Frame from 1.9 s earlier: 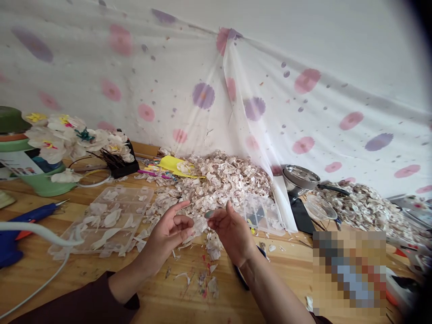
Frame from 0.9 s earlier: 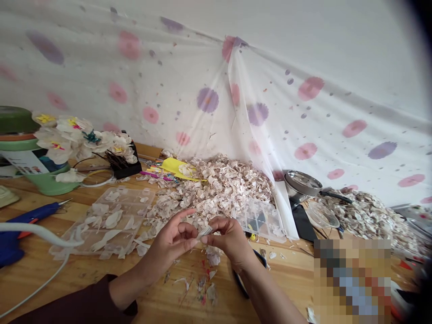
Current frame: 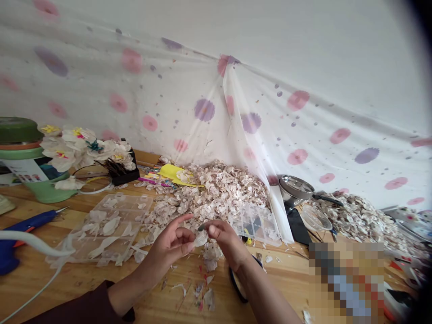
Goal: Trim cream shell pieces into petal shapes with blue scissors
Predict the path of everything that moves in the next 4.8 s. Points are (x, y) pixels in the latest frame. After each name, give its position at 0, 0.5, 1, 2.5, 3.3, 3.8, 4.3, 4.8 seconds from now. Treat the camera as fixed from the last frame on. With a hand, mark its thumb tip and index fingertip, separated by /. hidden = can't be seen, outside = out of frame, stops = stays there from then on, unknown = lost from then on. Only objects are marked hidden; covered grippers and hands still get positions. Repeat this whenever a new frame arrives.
right hand: (208, 227)/(203, 229) (206, 227)/(211, 236) (203, 229)/(208, 234) (201, 238)/(213, 246) (211, 223)/(212, 244) (200, 243)/(210, 248) (194, 250)/(205, 247) (194, 244)/(206, 247)

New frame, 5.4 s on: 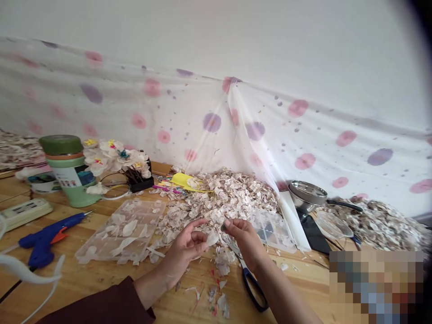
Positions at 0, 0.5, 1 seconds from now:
right hand: (223, 220)/(223, 233) (210, 237)/(217, 240) (211, 236)/(216, 240)

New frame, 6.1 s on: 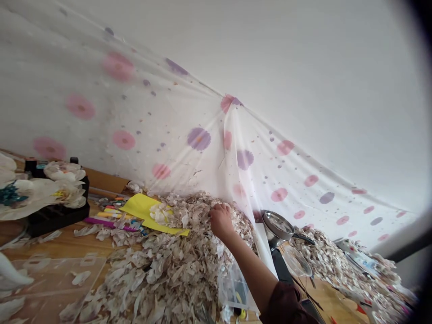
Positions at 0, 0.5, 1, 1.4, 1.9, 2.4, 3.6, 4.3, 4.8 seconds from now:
blue-handled scissors: hidden hidden hidden outside outside outside outside outside (233, 319)
cream shell piece: hidden (203, 218) (236, 237) (238, 249) (249, 253) (239, 253) (251, 267) (253, 273) (252, 266)
right hand: (206, 216)/(207, 211) (199, 215)/(201, 213) (231, 229)/(233, 232) (240, 253)/(241, 251) (246, 260)/(246, 263) (253, 260)/(256, 269) (252, 291)/(251, 279) outside unknown

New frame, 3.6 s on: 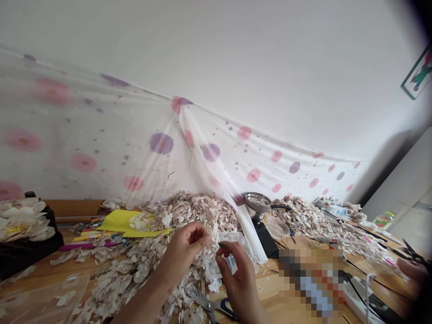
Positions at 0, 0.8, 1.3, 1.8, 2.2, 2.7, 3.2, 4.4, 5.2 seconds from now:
blue-handled scissors: (213, 307) (213, 307) (215, 286) (217, 263) (219, 241) (201, 244) (198, 245) (199, 245) (199, 249)
cream shell piece: (210, 238) (210, 241) (210, 236) (194, 222) (181, 215) stops
left hand: (213, 236)/(208, 239) (214, 239)/(214, 240) (211, 238)/(210, 236) (199, 227)/(197, 223) (189, 217)/(184, 214) (186, 217)/(184, 214) (190, 219)/(185, 211) (188, 217)/(183, 209) (188, 215)/(184, 213)
right hand: (218, 256)/(217, 248) outside/(221, 303) unknown

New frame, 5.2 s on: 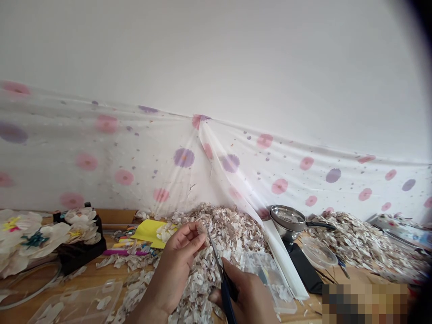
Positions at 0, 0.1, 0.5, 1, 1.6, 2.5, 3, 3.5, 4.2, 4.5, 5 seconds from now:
blue-handled scissors: (221, 271) (224, 271) (224, 271) (223, 270) (222, 269) (222, 271) (228, 267) (246, 261) (258, 261) (251, 264) (227, 269)
cream shell piece: (203, 230) (203, 231) (204, 233) (208, 235) (206, 234) (205, 231) (204, 233) (221, 251) (229, 263) (230, 270) (211, 242)
left hand: (207, 232)/(204, 229) (207, 231)/(204, 230) (206, 232)/(204, 230) (212, 237)/(210, 240) (211, 237)/(209, 241) (210, 235)/(207, 242) (207, 234)/(205, 232) (222, 244)/(217, 247) (235, 267)/(229, 258) (239, 272)/(231, 273) (209, 237)/(206, 234)
right hand: (208, 294)/(213, 286) (210, 291)/(216, 288) (213, 302)/(218, 290) (216, 302)/(216, 289) (209, 294)/(212, 276) (209, 291)/(215, 284) (215, 288)/(218, 283) (226, 264)/(232, 254) (238, 258)/(244, 248) (234, 264)/(239, 252) (210, 292)/(220, 277)

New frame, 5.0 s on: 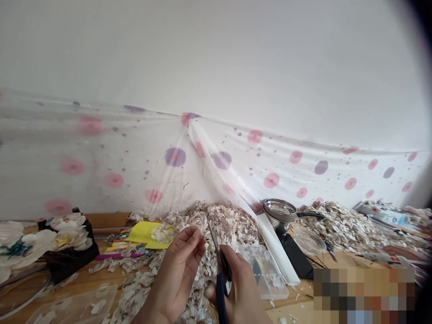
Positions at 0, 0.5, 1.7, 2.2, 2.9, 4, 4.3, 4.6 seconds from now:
blue-handled scissors: (219, 262) (213, 266) (214, 266) (228, 263) (239, 267) (251, 254) (241, 258) (245, 258)
cream shell piece: (203, 238) (200, 233) (199, 229) (198, 233) (218, 251) (218, 247) (218, 248) (221, 249)
left hand: (201, 233)/(198, 230) (202, 231)/(198, 229) (201, 233)/(199, 229) (204, 235)/(198, 226) (218, 256)/(215, 244) (222, 250)/(218, 255) (220, 249)/(218, 250) (220, 247)/(221, 244)
right hand: (204, 285)/(213, 270) (202, 286)/(206, 269) (203, 276)/(205, 267) (214, 276)/(216, 262) (222, 271)/(226, 258) (229, 251)/(235, 244) (220, 259)/(229, 248) (222, 264)/(228, 247)

